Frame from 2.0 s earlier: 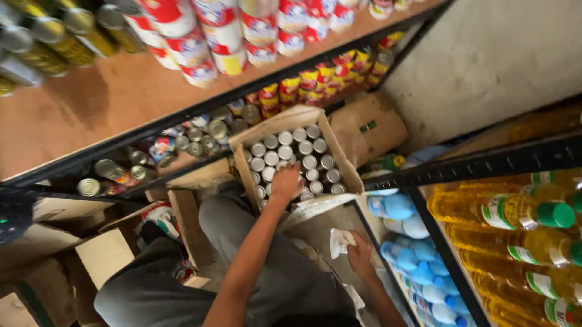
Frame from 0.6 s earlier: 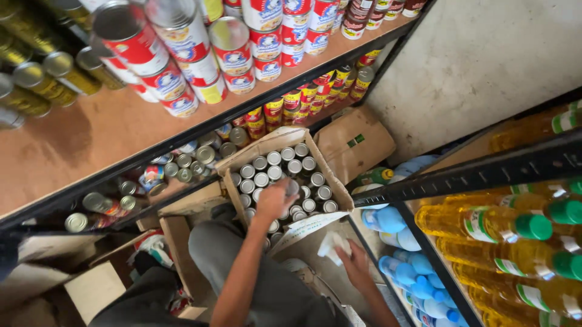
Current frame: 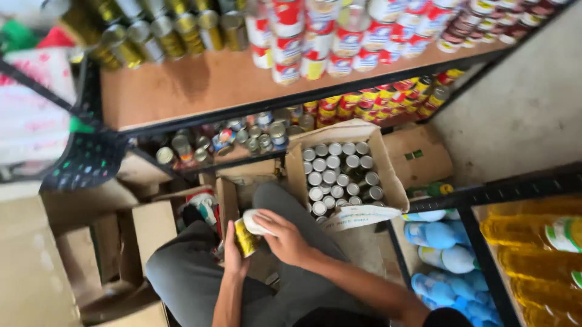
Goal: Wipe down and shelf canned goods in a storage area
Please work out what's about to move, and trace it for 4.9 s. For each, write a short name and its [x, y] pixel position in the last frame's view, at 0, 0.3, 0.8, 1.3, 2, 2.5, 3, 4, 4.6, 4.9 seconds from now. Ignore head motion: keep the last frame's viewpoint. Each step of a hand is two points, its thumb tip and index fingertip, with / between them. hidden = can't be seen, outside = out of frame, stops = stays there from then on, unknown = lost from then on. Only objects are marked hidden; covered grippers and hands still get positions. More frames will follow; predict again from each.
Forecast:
white wiping cloth: [256, 222] [242, 231] [237, 221] [222, 218] [223, 226] [216, 228] [227, 234] [226, 234] [241, 225] [242, 188]
small gold-labelled can: [245, 237] [241, 225] [238, 228] [226, 223] [224, 221] hidden hidden hidden [230, 220] [235, 217]
left hand: [229, 223]/[248, 219] [231, 218]/[247, 217] [229, 219]/[238, 218] [220, 220]/[230, 217] [214, 219]/[226, 215] [232, 218]/[223, 209] [219, 218]/[231, 216] [219, 208]/[231, 208] [211, 212]/[229, 212] [213, 211]/[229, 210]
right hand: [267, 235]/[254, 217] [252, 253]/[245, 227] [234, 253]/[231, 228] [220, 248]/[217, 226] [220, 230]/[217, 205] [218, 240]/[214, 216] [224, 231]/[218, 210] [228, 228]/[217, 208] [241, 221]/[234, 210] [246, 173]/[246, 167]

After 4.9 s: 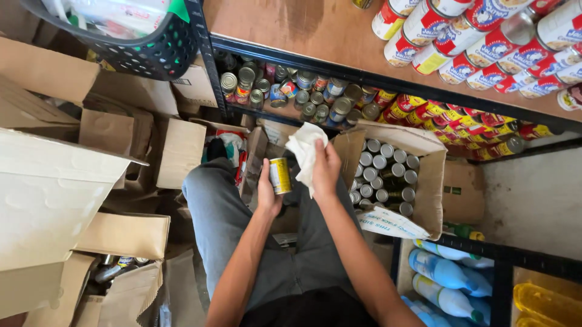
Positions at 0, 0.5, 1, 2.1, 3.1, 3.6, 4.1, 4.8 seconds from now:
white wiping cloth: [306, 153] [301, 144] [286, 159] [279, 184] [311, 172] [278, 180] [279, 164] [277, 170]
small gold-labelled can: [280, 175] [281, 177] [278, 178] [270, 177] [266, 172] [267, 175] [276, 189] [272, 184]
left hand: [264, 161]/[276, 165] [266, 161]/[278, 167] [266, 161]/[280, 164] [263, 165]/[273, 170] [246, 158]/[267, 158] [251, 158]/[265, 164] [269, 162]/[280, 167] [261, 160]/[274, 164]
right hand: [318, 141]/[318, 135] [307, 150]/[309, 124] [287, 181]/[283, 179] [276, 204]/[268, 192] [326, 175]/[318, 180] [288, 201]/[288, 213] [279, 187]/[276, 187] [278, 195]/[274, 195]

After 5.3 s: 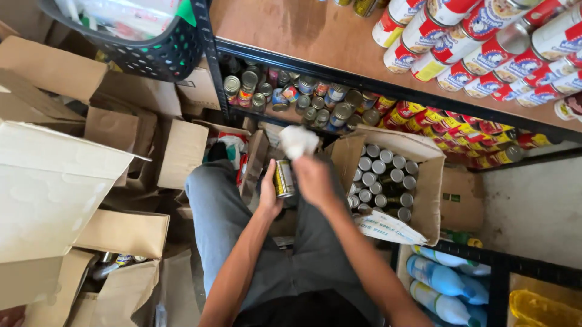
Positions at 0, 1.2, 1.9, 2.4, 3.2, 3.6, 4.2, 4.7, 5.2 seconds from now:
white wiping cloth: [297, 143] [331, 158] [292, 181] [311, 170] [303, 156] [309, 159] [304, 166] [285, 175] [285, 174]
small gold-labelled can: [284, 179] [284, 172] [283, 191] [257, 169] [281, 145] [282, 141] [283, 143] [275, 168] [295, 131]
left hand: [274, 161]/[283, 169] [305, 178]/[288, 164] [300, 196]/[288, 183] [247, 158]/[257, 159] [280, 138]/[292, 146] [283, 131]/[293, 141] [286, 141]/[289, 152] [259, 149]/[278, 154] [261, 150]/[286, 162]
right hand: [298, 164]/[295, 169] [348, 164]/[337, 173] [304, 197]/[300, 197] [336, 174]/[329, 165] [292, 181]/[288, 167] [299, 182]/[295, 172] [303, 184]/[299, 181] [275, 186]/[288, 161] [289, 137]/[296, 124]

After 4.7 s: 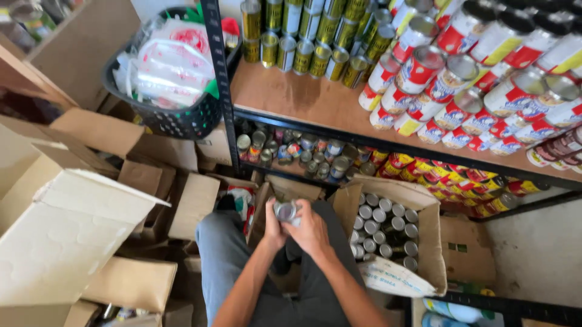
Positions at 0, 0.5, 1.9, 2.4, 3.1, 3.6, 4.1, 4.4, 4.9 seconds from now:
white wiping cloth: [295, 219] [295, 219] [293, 214] [294, 214] [294, 214] [294, 214] [308, 214] [372, 255] [385, 322]
small gold-labelled can: [286, 213] [303, 178] [276, 28] [276, 28] [276, 27] [275, 25] [275, 25] [275, 25] hidden
left hand: [272, 196]/[288, 201] [274, 196]/[295, 207] [272, 196]/[290, 206] [272, 197]/[292, 206] [273, 197]/[292, 206] [275, 199]/[290, 201] [292, 210]/[307, 202] [336, 228]/[343, 227] [379, 251]/[386, 244]
right hand: [286, 228]/[297, 204] [298, 183]/[304, 173] [270, 30]/[285, 11] [272, 31]/[285, 11] [271, 31]/[283, 14] [276, 40]/[298, 20] [313, 224]/[304, 213] [385, 253]/[390, 243] [404, 320]/[397, 316]

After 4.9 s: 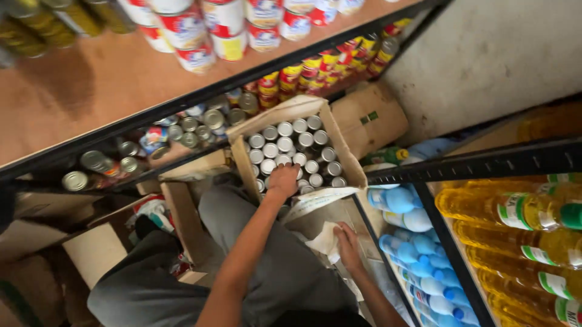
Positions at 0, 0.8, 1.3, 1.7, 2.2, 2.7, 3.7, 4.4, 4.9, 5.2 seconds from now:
white wiping cloth: [325, 241] [333, 228] [334, 235] [327, 222] [203, 212] [172, 242] [158, 242] [158, 240] [154, 256] [153, 241]
small gold-labelled can: hidden hidden hidden [280, 193] [207, 196] [173, 237] [155, 238] [160, 245] [156, 245] [166, 251]
left hand: [292, 181]/[294, 169] [282, 188]/[281, 191] [282, 193]/[282, 194] [291, 205]/[278, 186] [195, 200]/[214, 192] [161, 235]/[183, 230] [137, 237]/[161, 228] [133, 242]/[158, 235] [144, 250]/[166, 241] [136, 248]/[152, 235]
right hand: [337, 229]/[332, 228] [335, 222]/[339, 214] [335, 227]/[339, 220] [330, 218]/[333, 208] [211, 235]/[194, 220] [178, 287]/[168, 248] [169, 284]/[152, 252] [165, 274]/[157, 237] [171, 313]/[147, 275] [176, 271]/[160, 233]

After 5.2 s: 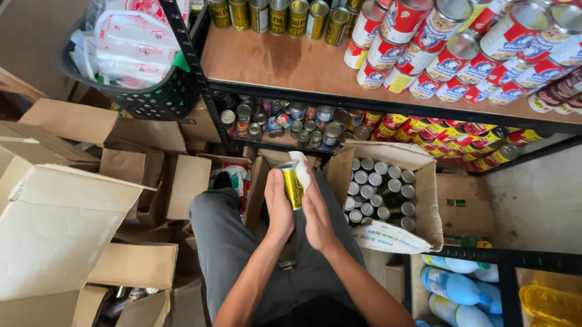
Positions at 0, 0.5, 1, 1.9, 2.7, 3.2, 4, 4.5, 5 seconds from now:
white wiping cloth: [301, 170] [298, 181] [297, 180] [296, 179] [312, 169] [311, 163] [309, 170] [314, 164] [312, 177]
small gold-labelled can: [292, 185] [286, 180] [287, 172] [288, 172] [328, 184] [329, 179] [308, 194] [305, 185] [294, 180]
right hand: [305, 199]/[305, 168] [290, 221]/[301, 177] [277, 232]/[293, 186] [279, 225]/[297, 179] [336, 182]/[330, 166] [338, 180]/[333, 161] [328, 209]/[317, 176] [318, 218]/[318, 176] [299, 238]/[312, 185]

